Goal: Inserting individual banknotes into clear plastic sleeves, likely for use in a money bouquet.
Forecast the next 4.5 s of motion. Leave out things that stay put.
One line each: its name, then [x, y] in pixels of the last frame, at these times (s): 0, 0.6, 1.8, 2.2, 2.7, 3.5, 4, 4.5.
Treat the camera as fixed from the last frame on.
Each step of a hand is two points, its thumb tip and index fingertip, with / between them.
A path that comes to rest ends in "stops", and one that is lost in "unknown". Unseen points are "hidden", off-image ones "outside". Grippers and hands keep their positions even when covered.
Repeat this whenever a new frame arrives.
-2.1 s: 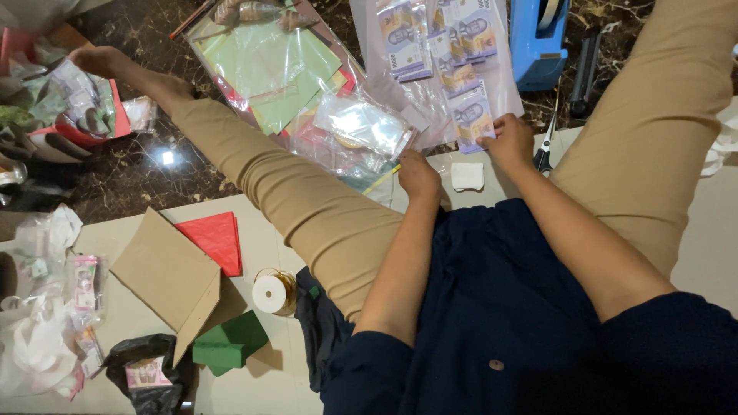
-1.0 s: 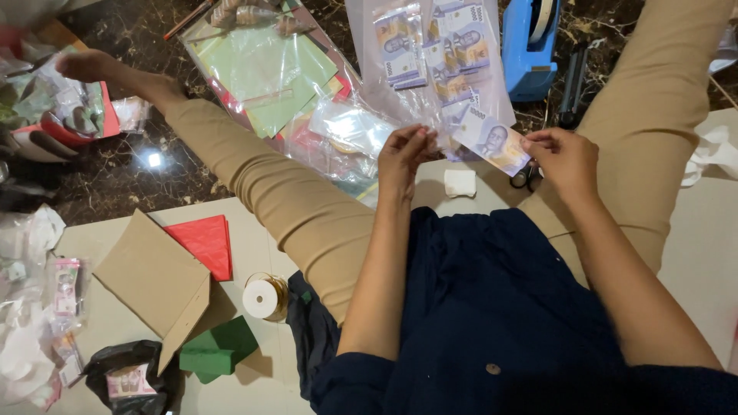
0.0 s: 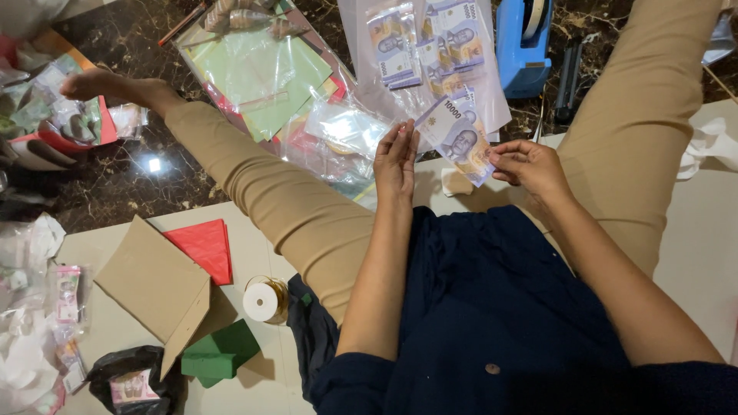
clear plastic sleeve: [390, 104] [404, 110] [422, 118] [435, 125] [441, 133] [452, 135] [460, 136] [458, 141]
left hand: [403, 131]/[400, 129] [432, 134]/[420, 124] [452, 137]/[437, 131] [469, 142]/[452, 135] [446, 133]/[436, 130] [457, 138]/[451, 139] [466, 139]/[459, 141] [435, 131]/[439, 128]

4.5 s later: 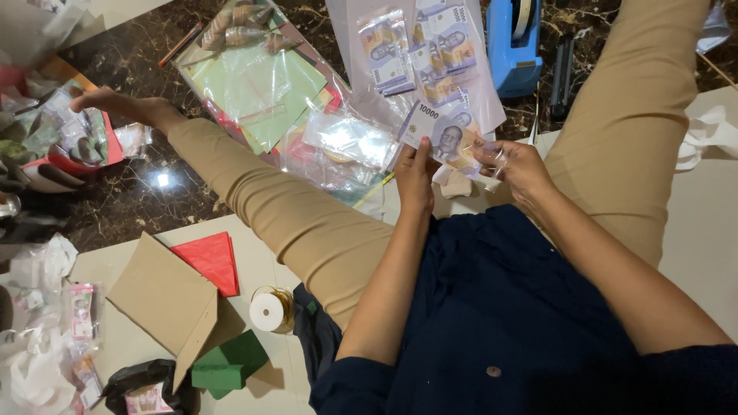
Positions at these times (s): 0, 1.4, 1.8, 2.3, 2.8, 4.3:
purple 10000 banknote: [441, 137] [446, 69] [434, 73] stops
clear plastic sleeve: [450, 143] [448, 76] [437, 79] stops
purple 10000 banknote: hidden [455, 127] [455, 127] [458, 130] [462, 128] [431, 169]
left hand: [425, 135]/[429, 132] [379, 157]/[363, 170] [380, 164]/[366, 173] [372, 163]/[370, 171] [375, 160]/[374, 167] [373, 143]/[375, 140]
right hand: [473, 151]/[480, 148] [476, 103]/[480, 98] [462, 147]/[479, 124] [477, 137]/[479, 131] [490, 137]/[488, 130] [454, 161]/[445, 153]

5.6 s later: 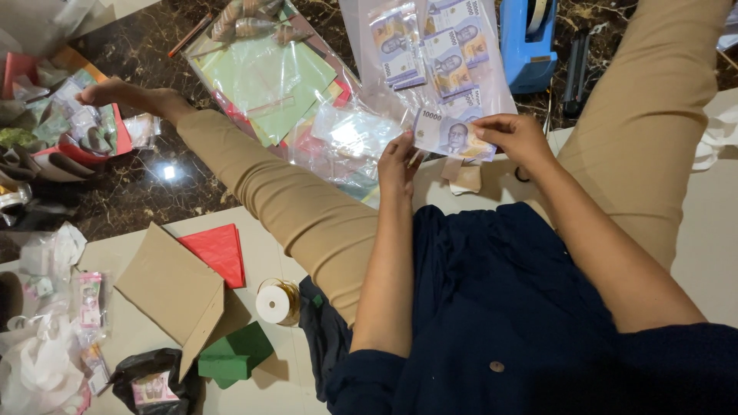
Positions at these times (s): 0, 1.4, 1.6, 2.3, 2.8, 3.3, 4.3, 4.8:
purple 10000 banknote: [454, 136] [446, 139] [443, 137] [441, 135] stops
clear plastic sleeve: [371, 124] [370, 132] [373, 131] [394, 130] [412, 131] [424, 134] [439, 134] [442, 134]
left hand: [411, 132]/[409, 137] [422, 134]/[400, 121] [430, 132]/[408, 124] [444, 132]/[431, 130] [452, 134]/[441, 133] [459, 144]/[448, 143] [417, 126]/[419, 130] [420, 124]/[420, 126]
right hand: [477, 130]/[478, 119] [481, 149]/[486, 142] [476, 148]/[480, 139] [473, 143]/[478, 136] [470, 143]/[475, 136] [464, 143]/[470, 137] [466, 142]/[473, 136] [467, 141]/[473, 143]

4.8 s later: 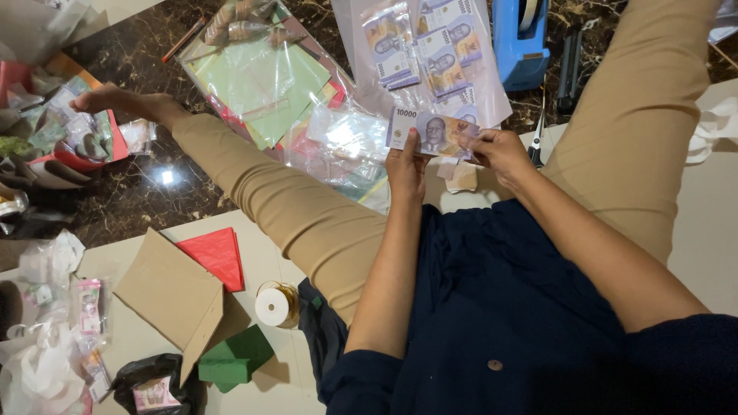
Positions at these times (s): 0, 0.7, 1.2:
left hand: [413, 125]/[414, 126] [410, 129]/[411, 132] [396, 143]/[407, 148]

